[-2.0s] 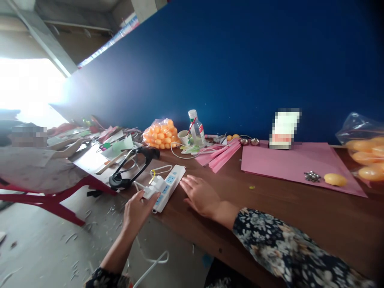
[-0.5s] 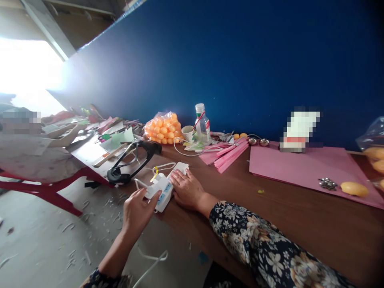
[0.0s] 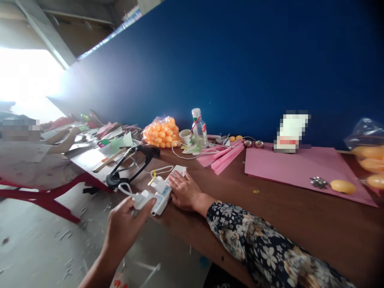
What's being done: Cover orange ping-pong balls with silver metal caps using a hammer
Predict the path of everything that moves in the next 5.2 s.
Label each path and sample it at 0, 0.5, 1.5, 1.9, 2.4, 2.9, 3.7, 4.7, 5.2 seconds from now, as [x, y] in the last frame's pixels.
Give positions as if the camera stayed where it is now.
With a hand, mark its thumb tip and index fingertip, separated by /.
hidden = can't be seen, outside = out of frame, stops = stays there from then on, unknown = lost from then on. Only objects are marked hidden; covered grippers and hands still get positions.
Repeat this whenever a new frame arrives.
white charger plug with cable: [144, 200] [199, 198] [210, 181] [209, 175] [208, 176] [208, 176] [210, 169] [212, 165] [212, 165]
left hand: [153, 201]/[146, 206] [203, 201]/[195, 199] [214, 175]/[205, 182] [205, 166]/[204, 169] [184, 206]/[182, 198] [169, 239]/[163, 230] [204, 171]/[205, 164] unknown
right hand: [172, 194]/[168, 180] [221, 206]/[213, 187] [297, 223]/[288, 199] [297, 225]/[287, 202] [292, 225]/[285, 203] [291, 225]/[283, 204] [290, 225]/[282, 205] unknown

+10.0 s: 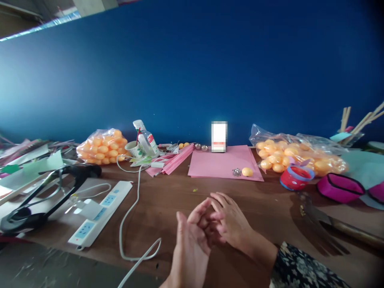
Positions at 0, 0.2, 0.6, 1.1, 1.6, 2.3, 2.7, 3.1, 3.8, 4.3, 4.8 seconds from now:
orange ping-pong ball with silver caps: [247, 172] [247, 172] [247, 170] [247, 168] [223, 171] stops
claw hammer with wooden handle: [337, 228] [337, 228] [337, 228] [337, 228] [337, 228] [337, 228] [337, 228] [337, 228] [337, 228] [347, 227] [330, 240]
left hand: [181, 212]/[210, 203] [214, 178]/[224, 172] [221, 171]/[225, 168] [228, 184]/[232, 180] [220, 176]/[222, 171] [223, 179]/[222, 171] [222, 178]/[222, 172] [220, 175]/[219, 172] [220, 175]/[219, 169] [225, 181]/[219, 169] [222, 178]/[221, 169]

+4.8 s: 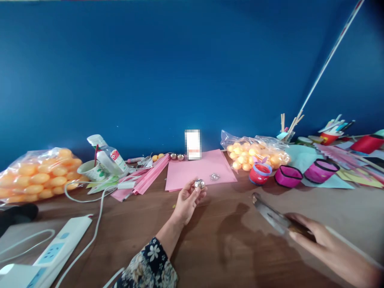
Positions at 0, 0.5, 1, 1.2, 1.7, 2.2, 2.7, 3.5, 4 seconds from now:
orange ping-pong ball with silver caps: [200, 185] [203, 188] [203, 191] [204, 192] [204, 190] [202, 189] stops
claw hammer with wooden handle: [291, 226] [252, 225] [246, 221] [246, 221] [248, 220] [239, 220] [243, 218] [238, 219] [239, 217]
left hand: [200, 188]/[198, 178] [202, 190]/[203, 183] [207, 196]/[204, 185] [209, 198]/[204, 187] [204, 192]/[204, 187] [199, 186]/[199, 180] stops
right hand: [287, 229]/[281, 220] [242, 216]/[240, 222] [237, 212]/[239, 224] [236, 212]/[239, 224] [236, 209]/[237, 221] [228, 209]/[231, 220] [229, 205]/[230, 216] [226, 203]/[228, 216] [227, 201]/[228, 214]

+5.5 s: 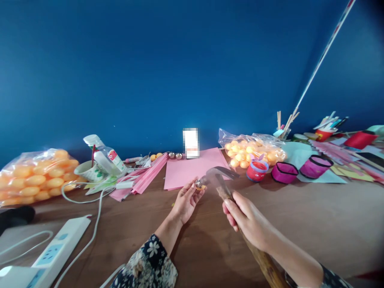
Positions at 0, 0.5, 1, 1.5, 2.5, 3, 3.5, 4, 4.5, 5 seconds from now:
claw hammer with wooden handle: [236, 213] [235, 215] [238, 215] [237, 214] [236, 215] [243, 213] [243, 217] [241, 218] [241, 217] [268, 207]
left hand: [197, 185]/[198, 178] [197, 186]/[197, 183] [196, 184]/[197, 180] [200, 188]/[198, 180] [205, 193]/[201, 182] [204, 194]/[200, 182] [202, 191]/[199, 187] [201, 190]/[200, 180] [199, 187]/[200, 185] [199, 187]/[199, 184]
right hand: [226, 200]/[227, 212] [225, 204]/[227, 215] [227, 203]/[228, 216] [227, 202]/[228, 214] [227, 203]/[229, 216] [231, 199]/[231, 212] [230, 203]/[231, 216] [229, 205]/[231, 219] [230, 204]/[232, 217] [264, 209]/[258, 204]

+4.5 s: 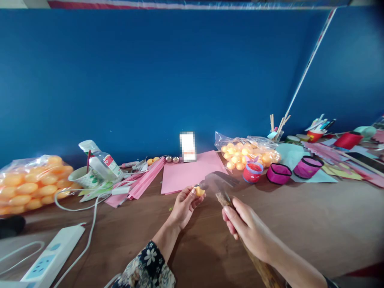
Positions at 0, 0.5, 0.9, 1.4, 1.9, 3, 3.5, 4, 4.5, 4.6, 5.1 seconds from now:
claw hammer with wooden handle: [236, 218] [263, 208] [294, 210] [294, 210] [309, 208] stops
left hand: [196, 190]/[197, 189] [195, 190]/[196, 187] [195, 190]/[197, 187] [196, 190]/[196, 188] [195, 190]/[197, 188] [195, 190]/[196, 188] [195, 189]/[195, 184] [195, 189]/[194, 182] [196, 190]/[194, 185] [195, 189]/[194, 183] [193, 188]/[193, 180]
right hand: [226, 206]/[228, 220] [259, 211]/[254, 205] [293, 212]/[286, 203] [291, 210]/[284, 202] [294, 206]/[288, 199] [220, 183]/[214, 178] [216, 176]/[213, 178] [217, 175]/[215, 176] stops

